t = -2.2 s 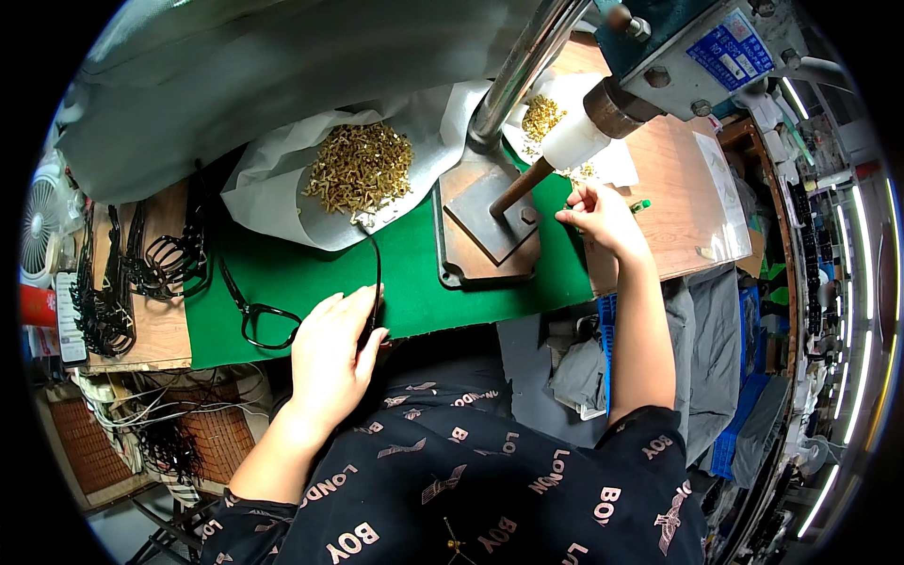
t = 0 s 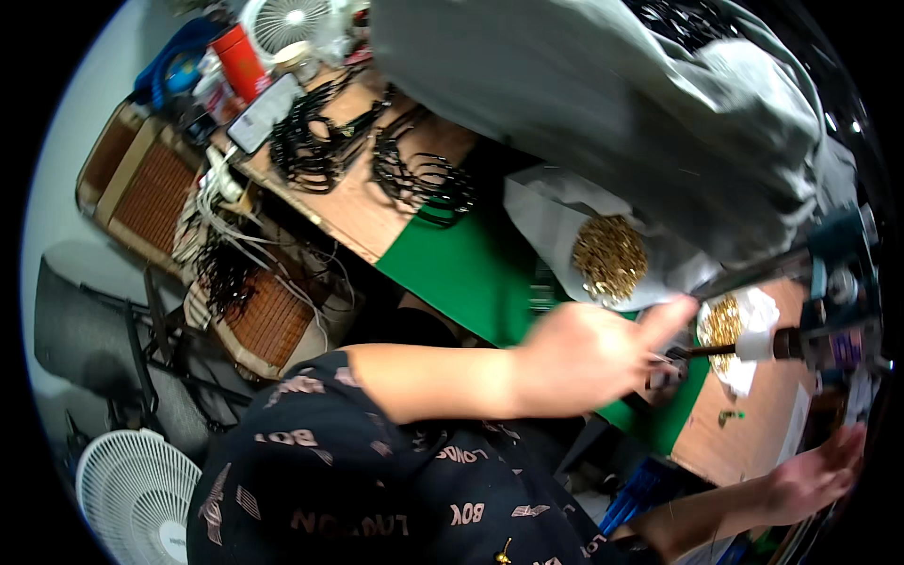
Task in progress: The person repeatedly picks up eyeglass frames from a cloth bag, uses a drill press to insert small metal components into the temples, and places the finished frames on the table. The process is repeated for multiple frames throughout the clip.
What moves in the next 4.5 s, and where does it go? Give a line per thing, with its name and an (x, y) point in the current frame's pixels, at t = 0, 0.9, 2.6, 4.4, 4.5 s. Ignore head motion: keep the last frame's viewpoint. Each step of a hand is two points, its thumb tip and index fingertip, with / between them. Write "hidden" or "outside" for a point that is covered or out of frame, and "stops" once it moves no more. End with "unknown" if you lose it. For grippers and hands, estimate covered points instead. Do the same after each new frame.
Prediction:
black eyeglass frame: (661, 367) (408, 130) hidden hidden hidden
bunch of black eyeglass frames: (424, 184) (393, 130) (334, 140) stops
left hand: (643, 367)/(672, 290) (362, 130)/(390, 109) outside (576, 346)/(594, 294) (577, 347)/(595, 294)

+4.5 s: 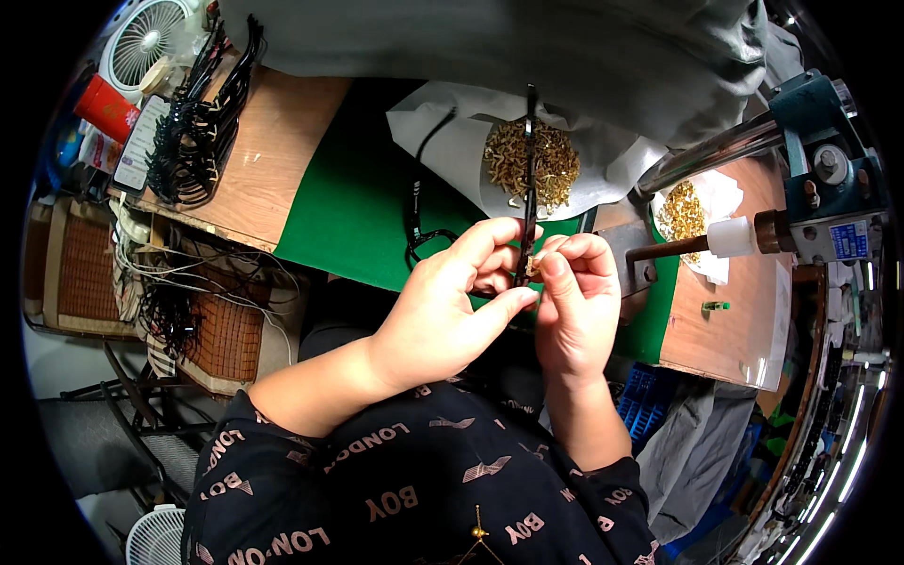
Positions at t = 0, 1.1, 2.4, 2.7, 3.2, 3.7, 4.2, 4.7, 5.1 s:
black eyeglass frame: (473, 256) (596, 280) (746, 265) (411, 251) (384, 233) (355, 249) (500, 290) (551, 326) (561, 338)
small gold metal piece: hidden hidden hidden hidden hidden hidden hidden (636, 348) (607, 344)
left hand: (525, 296)/(530, 228) (615, 310)/(624, 283) (750, 273)/(747, 211) (352, 161)/(399, 131) (412, 230)/(402, 168) (417, 269)/(422, 216) (536, 330)/(578, 269) (579, 359)/(607, 276) (574, 377)/(618, 287)
right hand: (547, 262)/(566, 249) (602, 325)/(601, 310) unknown

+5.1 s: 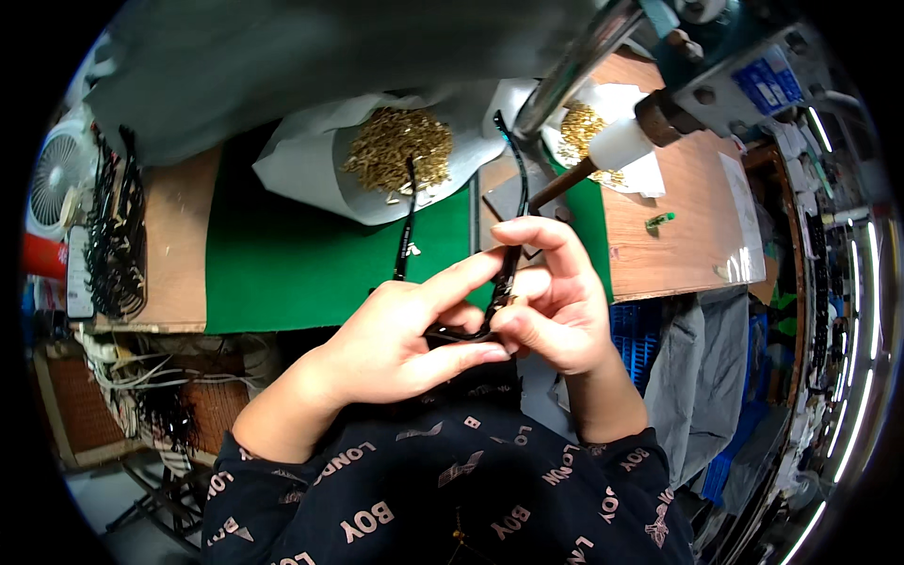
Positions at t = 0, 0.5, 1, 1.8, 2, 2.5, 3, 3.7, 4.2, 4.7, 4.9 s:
black eyeglass frame: (459, 325) (498, 304) (467, 280) (432, 295) (441, 293) (566, 249) (602, 157) (192, 282) stops
black eyeglass frame: hidden hidden hidden hidden hidden hidden hidden hidden hidden (71, 257) (174, 324)
small gold metal piece: (499, 319) (489, 346) (480, 313) (498, 310) (506, 304) (588, 226) hidden hidden hidden hidden hidden
small gold metal piece: (414, 249) (414, 249) (414, 249) (414, 249) (414, 249) (414, 249) (414, 249) (414, 249) (414, 249) (422, 267) (427, 278)
left hand: (487, 361)/(497, 252) (482, 351)/(504, 300) (480, 313)/(495, 233) (492, 340)/(517, 226) (498, 340)/(523, 225) (586, 283)/(587, 159) (639, 173)/(628, 142) unknown
right hand: (496, 324)/(492, 223) (473, 367)/(460, 238) (484, 324)/(487, 290) (500, 311)/(515, 308) (504, 305)/(510, 311) (584, 234)/(580, 239) unknown

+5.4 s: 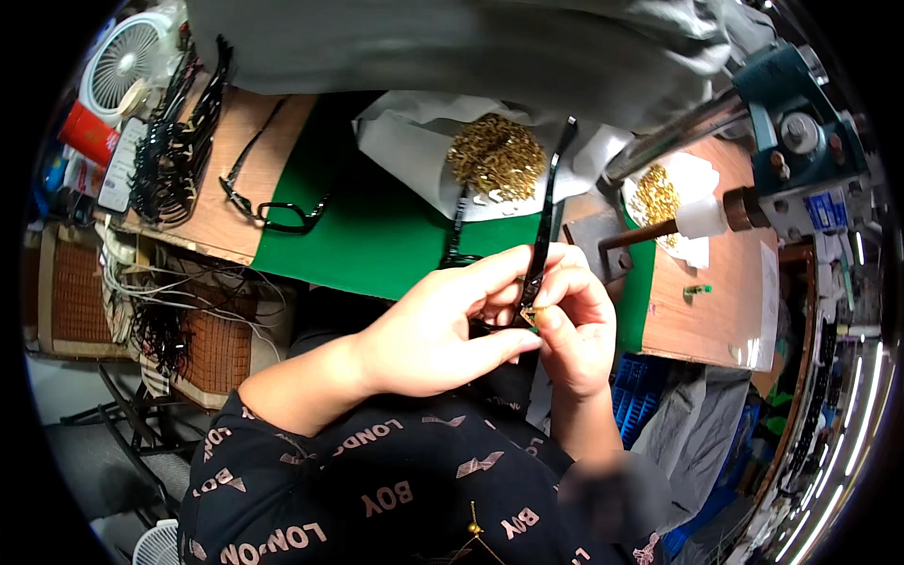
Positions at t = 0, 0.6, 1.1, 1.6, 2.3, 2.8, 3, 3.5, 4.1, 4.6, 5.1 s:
black eyeglass frame: (508, 290) (577, 272) (704, 220) (704, 206) (406, 249) (403, 267) (402, 265) (454, 293) (454, 275) (477, 289) (476, 278)
small gold metal piece: hidden hidden hidden hidden hidden hidden hidden (591, 290) (535, 292) (531, 308) hidden
left hand: (526, 338)/(555, 254) (583, 280)/(600, 232) (726, 246)/(728, 212) (732, 236)/(728, 202) (489, 274)/(487, 212) (466, 304)/(479, 280) (465, 305)/(480, 280) (518, 325)/(533, 266) (512, 313)/(532, 280) (526, 337)/(557, 251) (527, 308)/(540, 238)
right hand: (534, 317)/(537, 306) (581, 346)/(572, 294) (772, 269)/(761, 252) unknown

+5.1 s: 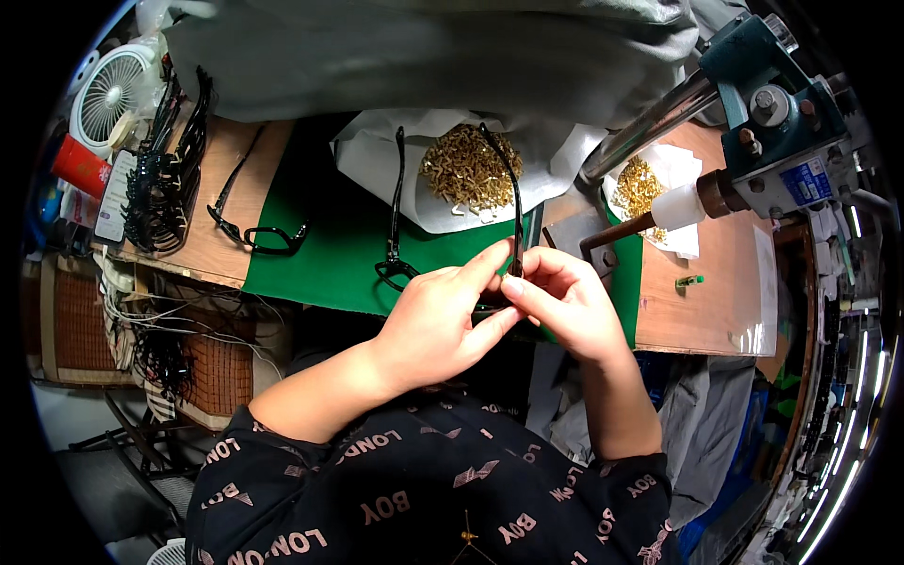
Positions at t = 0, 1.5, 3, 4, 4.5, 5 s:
black eyeglass frame: (452, 287) (431, 265) (460, 279) (662, 240) (666, 235) (272, 294)
left hand: (507, 313)/(513, 242) (494, 288)/(491, 223) (503, 302)/(502, 226) (689, 259)/(684, 192) (687, 247)/(686, 198) (328, 300)/(311, 264)
right hand: (508, 285)/(508, 287) (509, 259)/(498, 252) (522, 272)/(534, 257) (769, 249)/(764, 238) unknown

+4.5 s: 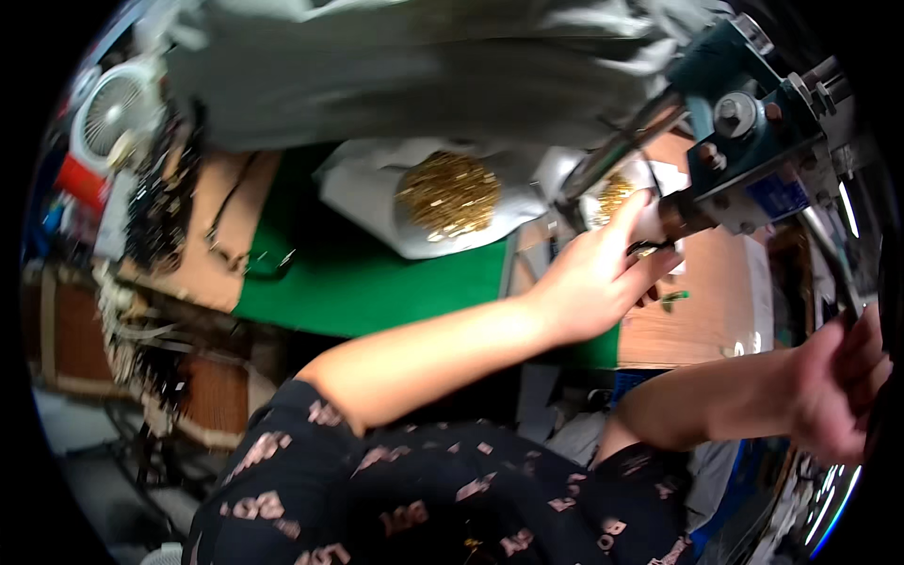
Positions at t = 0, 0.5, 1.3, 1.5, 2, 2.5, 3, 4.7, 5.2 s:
black eyeglass frame: (643, 240) (267, 302) (250, 262) (247, 253) (240, 232) stops
black eyeglass frame: hidden hidden hidden outside (350, 316) (345, 324) (407, 298) (650, 214) (391, 298)
small gold metal piece: hidden hidden hidden hidden (449, 228) (440, 262) (482, 345) hidden hidden
left hand: (667, 252)/(667, 202) (309, 312)/(294, 277) outside outside (330, 268)/(333, 238) (304, 264)/(307, 250) (434, 352)/(419, 217) (688, 237)/(691, 186) (327, 217)/(352, 206)

